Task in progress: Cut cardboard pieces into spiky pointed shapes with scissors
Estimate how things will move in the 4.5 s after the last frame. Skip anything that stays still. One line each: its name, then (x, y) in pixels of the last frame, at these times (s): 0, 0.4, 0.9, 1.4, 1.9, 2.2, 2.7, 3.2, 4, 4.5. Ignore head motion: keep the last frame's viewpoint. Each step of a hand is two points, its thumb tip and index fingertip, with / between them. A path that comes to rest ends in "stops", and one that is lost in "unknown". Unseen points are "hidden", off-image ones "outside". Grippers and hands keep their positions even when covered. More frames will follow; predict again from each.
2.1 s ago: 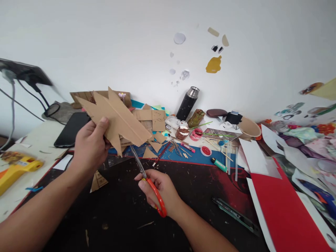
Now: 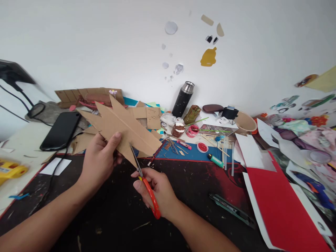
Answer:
spiky brown cardboard piece: (123, 129) (122, 128) (121, 129) (107, 122) (113, 123) (113, 123) (114, 124) (115, 125) (120, 130) (110, 125)
red and yellow handled scissors: (144, 183) (145, 183) (143, 183) (142, 183) (142, 183) (142, 183) (142, 184) (143, 185) (143, 183) (139, 187)
left hand: (122, 132)/(116, 137) (123, 133)/(118, 142) (118, 128)/(113, 135) (112, 124)/(104, 130) (116, 127)/(109, 131) (114, 126)/(108, 131) (115, 127)/(109, 132) (117, 127)/(109, 134) (119, 127)/(111, 136) (111, 122)/(102, 130)
right hand: (127, 184)/(130, 179) (128, 183)/(131, 181) (126, 184)/(128, 181) (125, 188)/(127, 182) (126, 188)/(129, 184) (127, 188)/(129, 184) (127, 187)/(128, 185) (126, 186)/(129, 188) (131, 183)/(128, 183) (128, 195)/(122, 185)

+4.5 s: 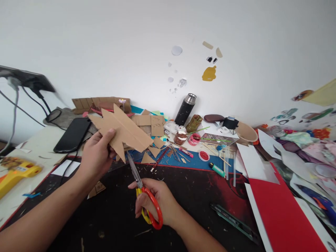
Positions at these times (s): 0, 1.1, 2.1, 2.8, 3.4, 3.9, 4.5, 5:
spiky brown cardboard piece: (120, 131) (129, 137) (138, 146) (140, 146) (140, 147) (134, 142) (129, 135) (130, 136)
left hand: (121, 129)/(112, 135) (130, 133)/(122, 137) (139, 141)/(135, 143) (140, 143)/(134, 146) (141, 143)/(135, 145) (131, 137)/(122, 143) (132, 134)/(121, 141) (135, 140)/(125, 145)
right hand: (134, 197)/(127, 189) (137, 193)/(129, 188) (139, 188)/(129, 188) (139, 188)/(129, 189) (135, 184)/(133, 194) (133, 187)/(133, 193) (135, 188)/(132, 191) (135, 186)/(133, 187)

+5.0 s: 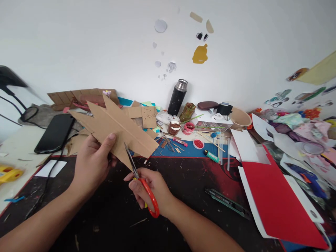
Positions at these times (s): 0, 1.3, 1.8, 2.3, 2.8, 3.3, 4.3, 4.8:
spiky brown cardboard piece: (116, 130) (107, 128) (109, 128) (110, 127) (109, 127) (110, 128) (115, 131) (118, 132)
red and yellow handled scissors: (140, 181) (138, 184) (138, 182) (138, 181) (138, 181) (138, 182) (144, 175) (155, 170)
left hand: (120, 133)/(111, 139) (107, 128)/(99, 139) (112, 129)/(103, 134) stops
right hand: (124, 181)/(125, 181) (118, 186)/(124, 188) (120, 184)/(124, 187) (121, 183)/(124, 186) (120, 184)/(124, 186) (118, 186)/(124, 189) (133, 169)/(130, 177) (148, 157)/(142, 164)

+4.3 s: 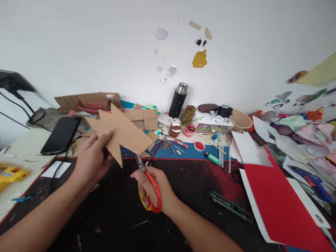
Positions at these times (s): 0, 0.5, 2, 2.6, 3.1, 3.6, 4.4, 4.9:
spiky brown cardboard piece: (118, 133) (121, 134) (131, 140) (132, 140) (123, 139) (113, 135) (96, 130) (108, 133)
red and yellow handled scissors: (145, 176) (156, 171) (153, 174) (151, 177) (149, 173) (141, 184) (133, 195) (139, 189)
right hand: (135, 170)/(132, 179) (150, 158)/(143, 166) (143, 160)/(152, 186) (138, 164)/(147, 185) (141, 163)/(136, 177) (143, 172)/(121, 184) (133, 204)/(110, 197) (129, 192)/(119, 188)

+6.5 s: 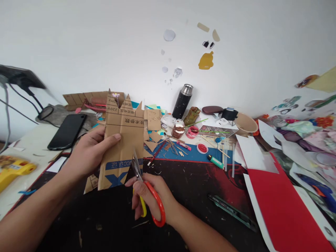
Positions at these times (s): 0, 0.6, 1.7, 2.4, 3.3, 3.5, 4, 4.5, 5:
right hand: (133, 181)/(125, 187) (133, 179)/(128, 187) (132, 179)/(130, 190) (130, 180)/(130, 191) (129, 183)/(132, 190) (129, 183)/(132, 190) (129, 182)/(132, 189) (129, 179)/(132, 189) (131, 179)/(130, 186)

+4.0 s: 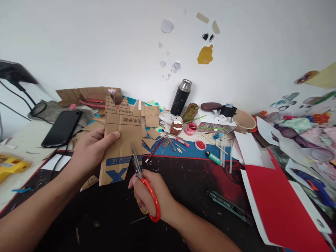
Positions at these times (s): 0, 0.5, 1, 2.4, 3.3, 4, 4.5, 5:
spiky brown cardboard piece: (122, 139) (122, 139) (119, 137) (115, 133) (105, 127) (111, 131) (117, 136) (119, 137)
left hand: (128, 135)/(124, 128) (128, 134)/(125, 128) (124, 133)/(121, 127) (116, 132)/(116, 126) (112, 125)/(109, 121) (117, 129)/(115, 122) (125, 138)/(120, 129) (127, 138)/(123, 129)

